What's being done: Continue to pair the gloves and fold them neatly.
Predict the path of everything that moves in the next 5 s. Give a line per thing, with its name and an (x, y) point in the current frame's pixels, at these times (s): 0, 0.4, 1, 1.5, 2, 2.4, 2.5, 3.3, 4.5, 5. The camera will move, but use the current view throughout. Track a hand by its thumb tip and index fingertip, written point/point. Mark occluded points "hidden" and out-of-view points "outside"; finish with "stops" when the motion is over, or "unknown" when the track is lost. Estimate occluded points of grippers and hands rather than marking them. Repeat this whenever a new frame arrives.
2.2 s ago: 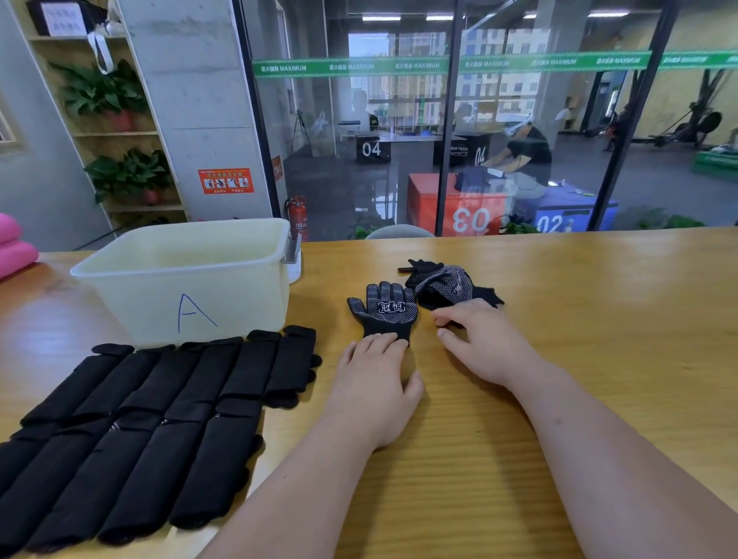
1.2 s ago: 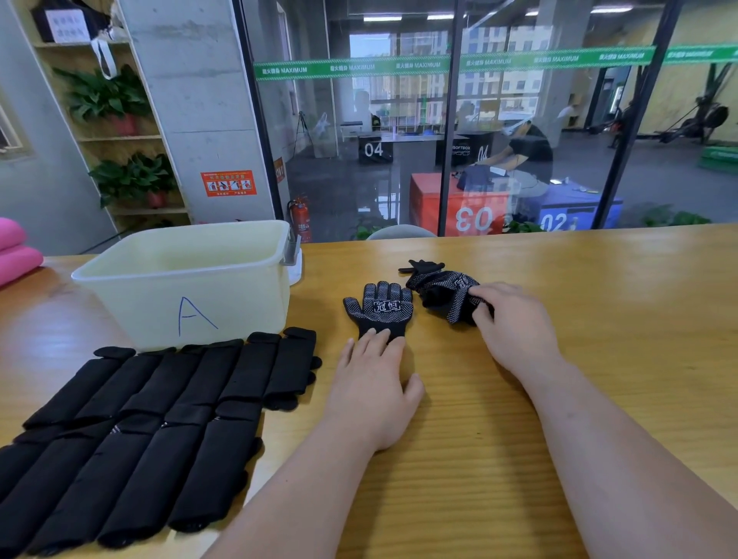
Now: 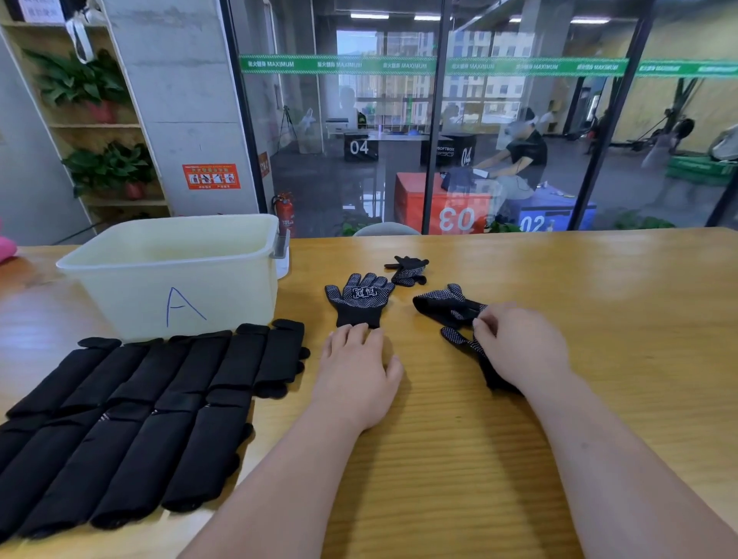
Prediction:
black dotted work glove: (447, 307) (436, 304) (420, 361) (412, 343) (420, 344) (392, 352) (385, 346) (388, 317) (360, 375) (372, 374)
black dotted work glove: (484, 360) (513, 338) (473, 356) (453, 328) (480, 358) (476, 383) (473, 386) (475, 400) (463, 383) (465, 381)
left hand: (394, 350)/(380, 326) (394, 353)/(381, 331) (380, 343)/(389, 330) (420, 364)/(411, 345) (412, 360)/(407, 355) (368, 333)/(367, 339) (351, 298)/(354, 303) (363, 262)/(372, 260) (371, 289)/(381, 288) (393, 406)/(386, 411)
right hand: (480, 318)/(481, 326) (430, 321)/(436, 306) (448, 314)/(439, 316) (451, 342)/(441, 319) (469, 377)/(461, 362) (465, 398)/(459, 395) (463, 397)/(459, 395) (470, 388)/(463, 368) (464, 384)/(461, 383) (465, 383)/(461, 382)

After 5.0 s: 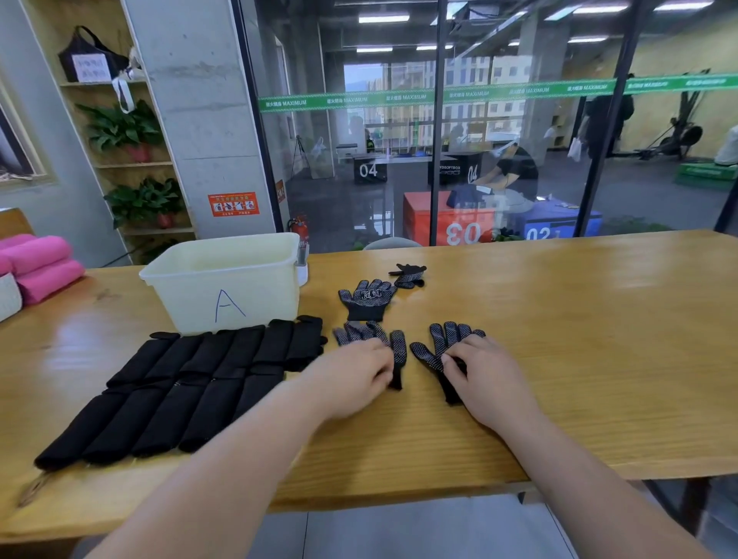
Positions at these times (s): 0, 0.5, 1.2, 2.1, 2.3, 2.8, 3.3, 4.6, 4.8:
black dotted work glove: (375, 346) (380, 358) (375, 352) (362, 364) (361, 362) (361, 360) (368, 360) (436, 349) (453, 329)
black dotted work glove: (449, 353) (447, 355) (444, 349) (447, 365) (447, 361) (444, 354) (443, 348) (435, 385) (435, 385)
left hand: (392, 370)/(386, 374) (388, 371)/(388, 347) (399, 351)/(380, 326) (396, 382)/(395, 355) (402, 392)/(393, 354) (387, 384)/(391, 376) (392, 385)/(387, 381) (394, 360)/(399, 339) (413, 373)/(407, 341)
right hand: (449, 355)/(448, 357) (444, 362)/(443, 357) (412, 352)/(421, 328) (412, 394)/(413, 358) (412, 382)/(413, 350) (432, 374)/(433, 372) (432, 374)/(432, 367) (466, 330)/(460, 330) (483, 290)/(470, 287)

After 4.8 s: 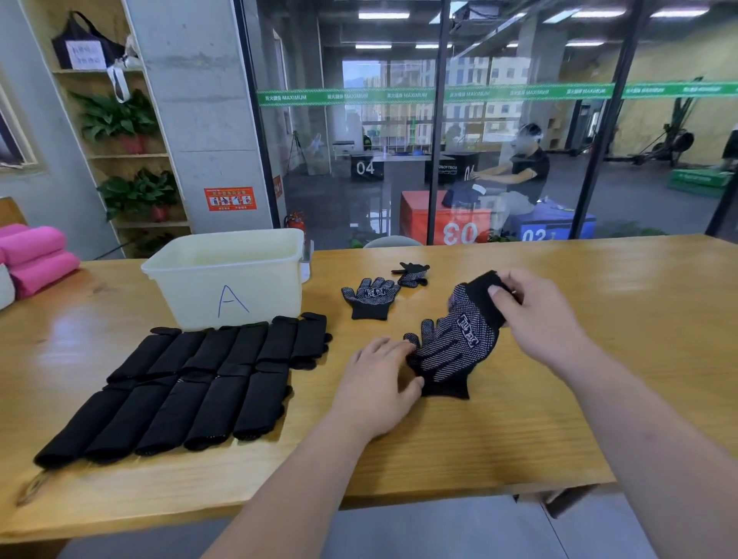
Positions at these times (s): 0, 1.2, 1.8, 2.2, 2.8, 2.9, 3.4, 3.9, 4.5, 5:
black dotted work glove: (464, 328) (439, 344) (442, 348) (443, 347) (444, 353) (444, 354) (436, 354) (440, 351) (441, 352) (437, 364)
left hand: (421, 373)/(414, 340) (428, 377)/(414, 347) (434, 384)/(407, 332) (434, 381)/(421, 340) (435, 382)/(424, 350) (435, 382)/(424, 350) (433, 381)/(415, 339) (434, 381)/(416, 340) (426, 362)/(411, 343) (432, 377)/(405, 341)
right hand: (493, 290)/(481, 287) (446, 362)/(436, 354) (456, 383)/(439, 369) (452, 390)/(443, 376) (477, 316)/(465, 299) (473, 317)/(461, 301) (441, 357)/(439, 356) (447, 387)/(444, 383) (447, 383)/(445, 384) (419, 336)/(431, 316)

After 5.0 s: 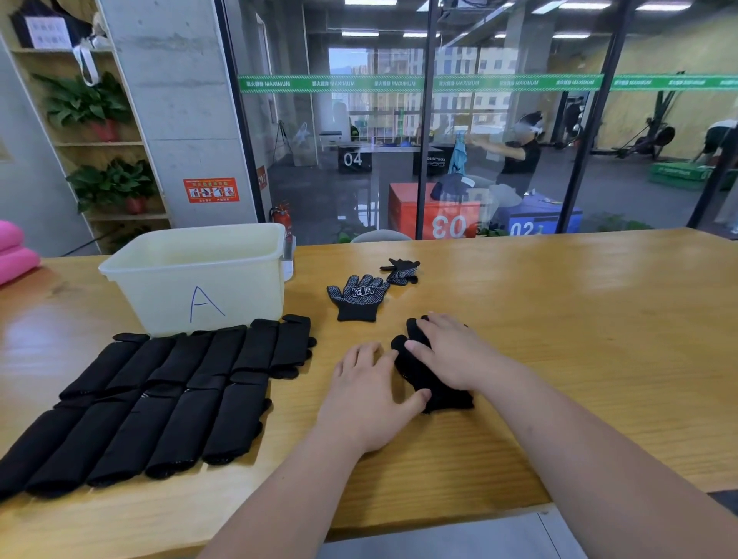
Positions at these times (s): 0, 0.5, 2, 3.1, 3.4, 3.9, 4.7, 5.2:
black dotted work glove: (429, 369) (418, 374) (417, 357) (421, 360) (422, 359) (419, 369) (422, 365) (422, 372)
left hand: (424, 387)/(395, 346) (376, 356)/(378, 339) (403, 389)/(409, 373) (411, 382)/(409, 362) (403, 367)/(405, 351) (396, 366)/(403, 348) (406, 377)/(405, 352) (397, 360)/(393, 339)
right hand: (410, 340)/(423, 317) (382, 355)/(392, 323) (431, 385)/(432, 375) (430, 385)/(433, 373) (439, 378)/(434, 363) (443, 374)/(442, 356) (448, 377)/(435, 346) (454, 359)/(456, 345)

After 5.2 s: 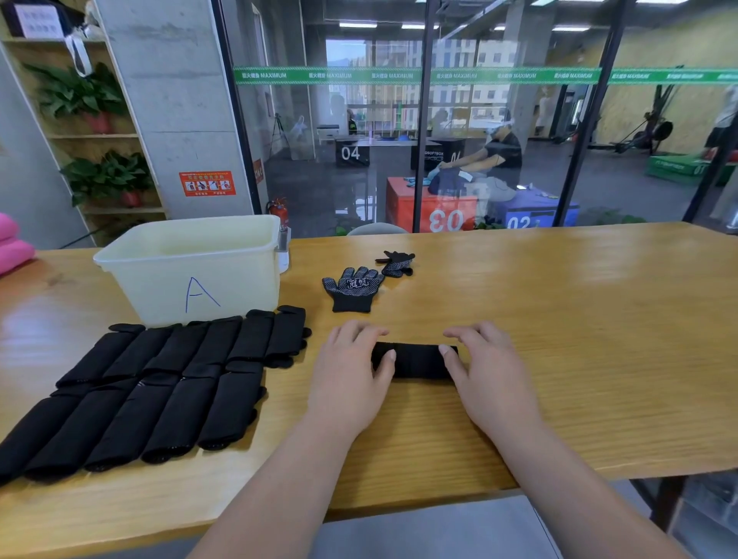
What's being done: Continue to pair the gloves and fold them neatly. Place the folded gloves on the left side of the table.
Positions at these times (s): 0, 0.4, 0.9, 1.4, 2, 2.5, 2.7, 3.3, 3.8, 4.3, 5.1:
black dotted work glove: (415, 361) (415, 364) (407, 380) (380, 395) (270, 416) (258, 415) (256, 415) (272, 403) stops
black dotted work glove: (395, 263) (395, 263) (395, 263) (395, 263) (395, 263) (395, 263) (395, 263) (395, 263) (395, 263) (395, 262) (424, 283)
left hand: (390, 348)/(386, 329) (405, 371)/(405, 353) (366, 349)/(369, 334) (358, 358)/(364, 341) (246, 375)/(249, 341) (241, 378)/(245, 347) (241, 379)/(245, 348) (310, 348)/(306, 320) (390, 324)/(372, 300) (391, 326)/(371, 304) (396, 330)/(378, 315)
right hand: (446, 348)/(448, 335) (432, 360)/(421, 340) (419, 372)/(406, 346) (380, 388)/(376, 350) (265, 402)/(282, 359) (251, 382)/(267, 348) (251, 383)/(266, 348) (342, 340)/(351, 314) (403, 328)/(409, 304) (381, 282)/(388, 269) (424, 309)/(430, 299)

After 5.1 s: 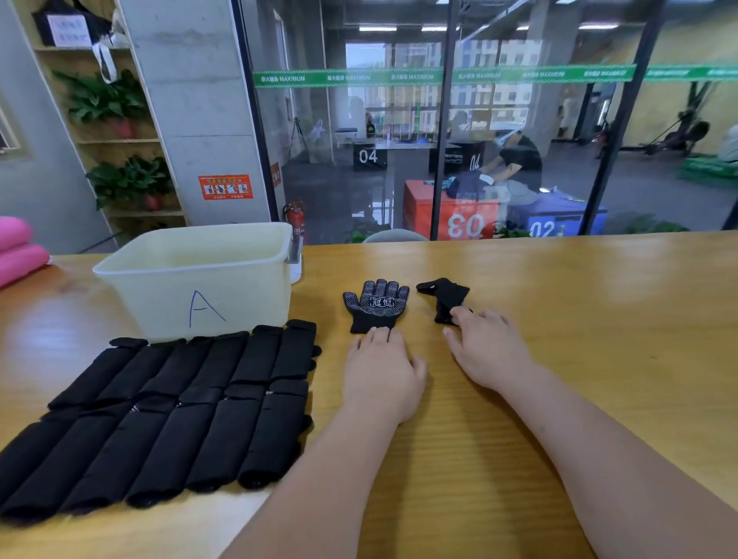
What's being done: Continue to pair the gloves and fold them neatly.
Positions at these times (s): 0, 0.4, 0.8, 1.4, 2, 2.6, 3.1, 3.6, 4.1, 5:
black dotted work glove with white logo: (376, 307) (396, 337) (393, 340) (393, 343) (391, 342) (392, 343) (394, 350) (391, 351) (390, 349) (393, 355)
black dotted work glove: (446, 297) (463, 337) (471, 340) (487, 330) (469, 326) (483, 297) (463, 364) (455, 356) (466, 357) (482, 367)
left hand: (416, 352)/(396, 334) (427, 379)/(418, 375) (418, 371)/(420, 356) (410, 374)/(411, 363) (452, 390)/(452, 340) (414, 371)/(412, 360) (418, 375)/(418, 371) (432, 382)/(418, 343) (433, 383)/(420, 344) (444, 377)/(427, 342)
right hand: (447, 328)/(453, 317) (464, 352)/(479, 343) (487, 335)/(484, 333) (487, 272)/(483, 271) (472, 272)/(465, 265) (499, 241)/(484, 238) (474, 367)/(474, 392) (439, 346)/(448, 321) (436, 352)/(446, 324) (460, 382)/(461, 350)

